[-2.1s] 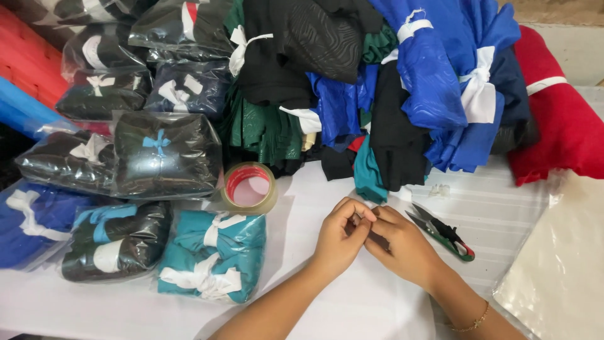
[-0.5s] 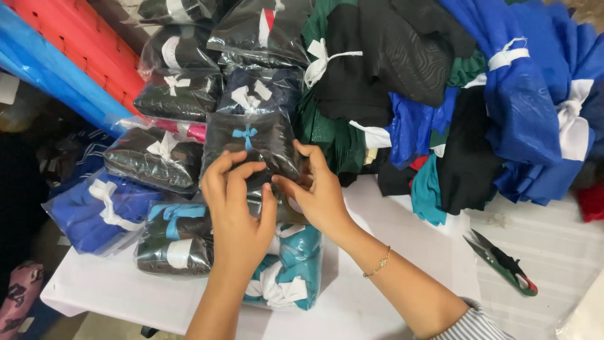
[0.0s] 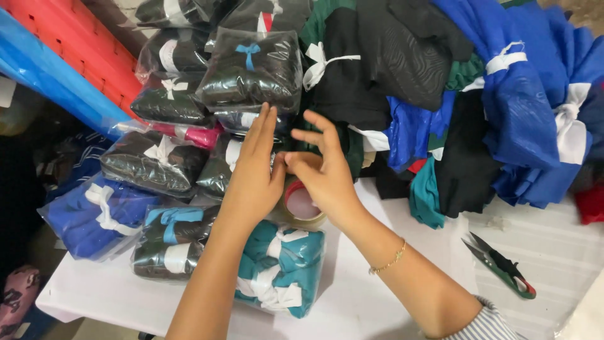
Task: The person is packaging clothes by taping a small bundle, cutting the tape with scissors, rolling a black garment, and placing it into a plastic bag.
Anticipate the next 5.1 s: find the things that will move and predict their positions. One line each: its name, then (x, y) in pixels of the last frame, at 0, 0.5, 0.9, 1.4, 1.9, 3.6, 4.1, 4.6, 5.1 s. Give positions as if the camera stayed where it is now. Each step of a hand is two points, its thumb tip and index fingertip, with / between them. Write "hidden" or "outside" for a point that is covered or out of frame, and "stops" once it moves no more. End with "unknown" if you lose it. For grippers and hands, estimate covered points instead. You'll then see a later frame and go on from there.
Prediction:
bagged black bundle with small blue bow: (253, 71) (237, 73) (220, 92) (246, 159) (252, 168) (254, 173) stops
bagged blue bundle with white tie: (96, 214) (96, 214) (96, 214) (96, 214) (96, 214) (96, 214) (81, 219) (57, 250) (160, 160)
left hand: (280, 162)/(278, 110) (265, 149)/(254, 100) (263, 144)/(231, 90) (224, 196)/(262, 136) (282, 216)/(270, 154) (217, 221)/(208, 188) (101, 238)/(30, 238) (25, 265)/outside (158, 181)/(116, 178)
right hand: (290, 158)/(309, 115) (291, 299)/(289, 224) (291, 297)/(287, 231) (296, 292)/(288, 228) (295, 315)/(301, 251) (294, 301)/(284, 242) stops

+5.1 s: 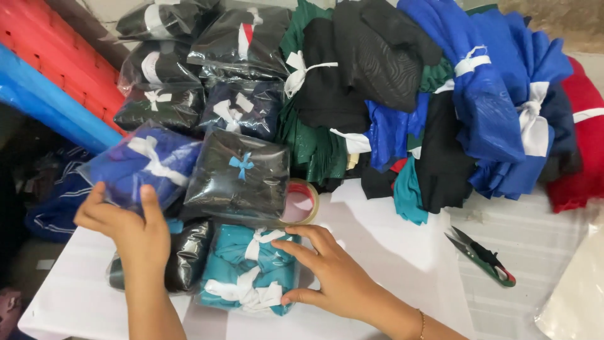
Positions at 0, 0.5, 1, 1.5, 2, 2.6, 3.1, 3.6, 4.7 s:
bagged black bundle with blue ribbon and white label: (177, 255) (184, 251) (119, 255) stops
bagged teal bundle with white ties: (250, 268) (250, 268) (247, 269) (231, 260) (222, 261) stops
shiny blue patterned fabric bundle: (481, 88) (481, 88) (481, 88) (481, 88) (481, 88) (481, 88) (481, 88) (481, 88) (500, 79)
left hand: (143, 189)/(100, 187) (166, 216)/(114, 200) (156, 257)/(162, 243) (189, 258)/(195, 249) (398, 251)/(400, 257) (404, 232)/(403, 238) (401, 231)/(402, 236) (372, 204)/(382, 206) (372, 206)/(381, 208)
right hand: (281, 301)/(272, 243) (284, 301)/(275, 243) (280, 322)/(271, 276) (261, 307)/(248, 265) (375, 255)/(372, 253) (402, 226)/(398, 224) (403, 224)/(397, 224) (457, 208)/(452, 201) (460, 123)/(477, 100)

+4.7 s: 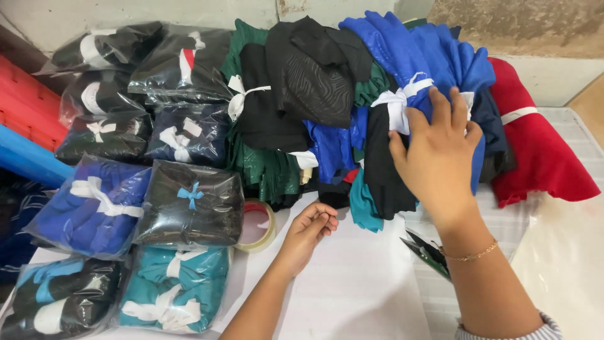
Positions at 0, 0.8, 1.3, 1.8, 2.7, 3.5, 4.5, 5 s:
shiny blue patterned fabric bundle: (420, 90) (423, 105) stops
dark gray wave-patterned cloth: (316, 73) (324, 61) (316, 87) stops
rolled black garment with white tie: (267, 99) (267, 99) (267, 98) (294, 195) (346, 240) (339, 233) (340, 228) (341, 227)
clear plastic bag: hidden hidden hidden hidden hidden hidden (547, 272) (462, 265)
left hand: (326, 215)/(336, 216) (326, 216)/(337, 214) (325, 216)/(335, 217) (264, 200)/(308, 188) (346, 254)/(331, 219) (333, 223)/(299, 198) (332, 221)/(303, 196) (332, 220)/(303, 195)
right hand: (392, 132)/(403, 110) (351, 97)/(340, 95) (276, 138)/(263, 124) (334, 217)/(317, 216) (350, 251)/(360, 210) (395, 212)/(392, 210) (539, 244)/(553, 233) unknown

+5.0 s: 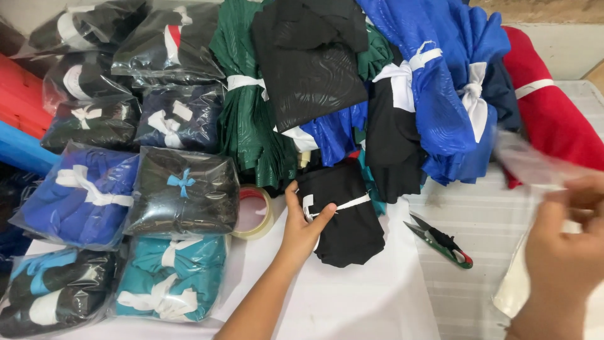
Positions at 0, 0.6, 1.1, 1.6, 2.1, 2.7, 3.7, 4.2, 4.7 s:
clear plastic bag: (491, 248) (326, 237) (328, 239) (325, 235) (322, 227) (339, 267) stops
clear plastic bag: hidden (559, 261) (559, 261) (559, 261) (559, 261) (560, 257) (535, 254) (514, 243) (529, 252)
left hand: (331, 204)/(301, 179) (288, 204)/(297, 194) (323, 200)/(293, 168) (316, 202)/(286, 176) (298, 193)/(302, 171) (303, 192)/(304, 171) stops

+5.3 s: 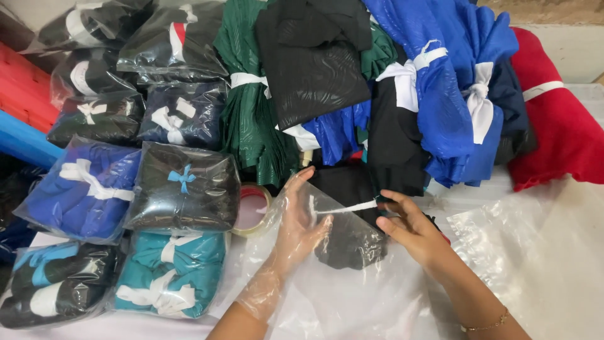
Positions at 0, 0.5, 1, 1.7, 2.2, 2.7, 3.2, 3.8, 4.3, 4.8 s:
rolled black garment with white tie: (347, 215) (365, 230) (393, 216) (447, 199) (477, 189) (507, 185) (493, 185) (468, 191) (470, 192) (479, 203)
clear plastic bag: (334, 269) (334, 269) (334, 269) (334, 269) (331, 277) (328, 281) (352, 282) (355, 286) (363, 283) (352, 276)
left hand: (332, 212)/(311, 171) (356, 252)/(347, 215) (321, 217)/(329, 189) (300, 302)/(316, 286) (380, 339)/(400, 290) (366, 315)/(364, 284) (379, 282)/(389, 273) (375, 240)/(373, 211) (348, 222)/(369, 218) (352, 229)/(374, 217)
right hand: (382, 220)/(383, 193) (379, 248)/(377, 207) (388, 232)/(401, 205) (445, 207)/(462, 182) (473, 199)/(501, 177) (526, 193)/(521, 160) (512, 190)/(504, 163) (480, 196)/(483, 168) (484, 200)/(485, 169) (511, 206)/(491, 171)

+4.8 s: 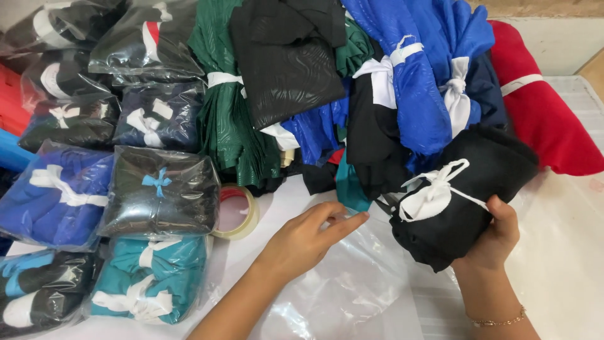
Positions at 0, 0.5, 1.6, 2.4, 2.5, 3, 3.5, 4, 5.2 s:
rolled black garment with white tie: (461, 197) (459, 196) (438, 189) (418, 213) (402, 223) (398, 241) (398, 252) (395, 259) (398, 277)
clear plastic bag: (330, 276) (324, 269) (326, 267) (327, 273) (328, 277) (327, 284) (324, 288) (329, 291) (330, 291)
left hand: (337, 227)/(358, 215) (346, 232)/(345, 208) (312, 211)/(331, 225) (327, 216)/(348, 213) (335, 220)/(355, 219) (333, 222)/(345, 227) (347, 234)/(335, 243) (345, 231)/(348, 230) (345, 252)/(343, 256)
right hand: (492, 199)/(473, 164) (488, 199)/(470, 165) (458, 205)/(442, 165) (414, 235)/(420, 184) (408, 241)/(410, 192) (398, 248)/(391, 217) (396, 263)/(385, 225) (389, 243)/(376, 198) (394, 281)/(368, 231)

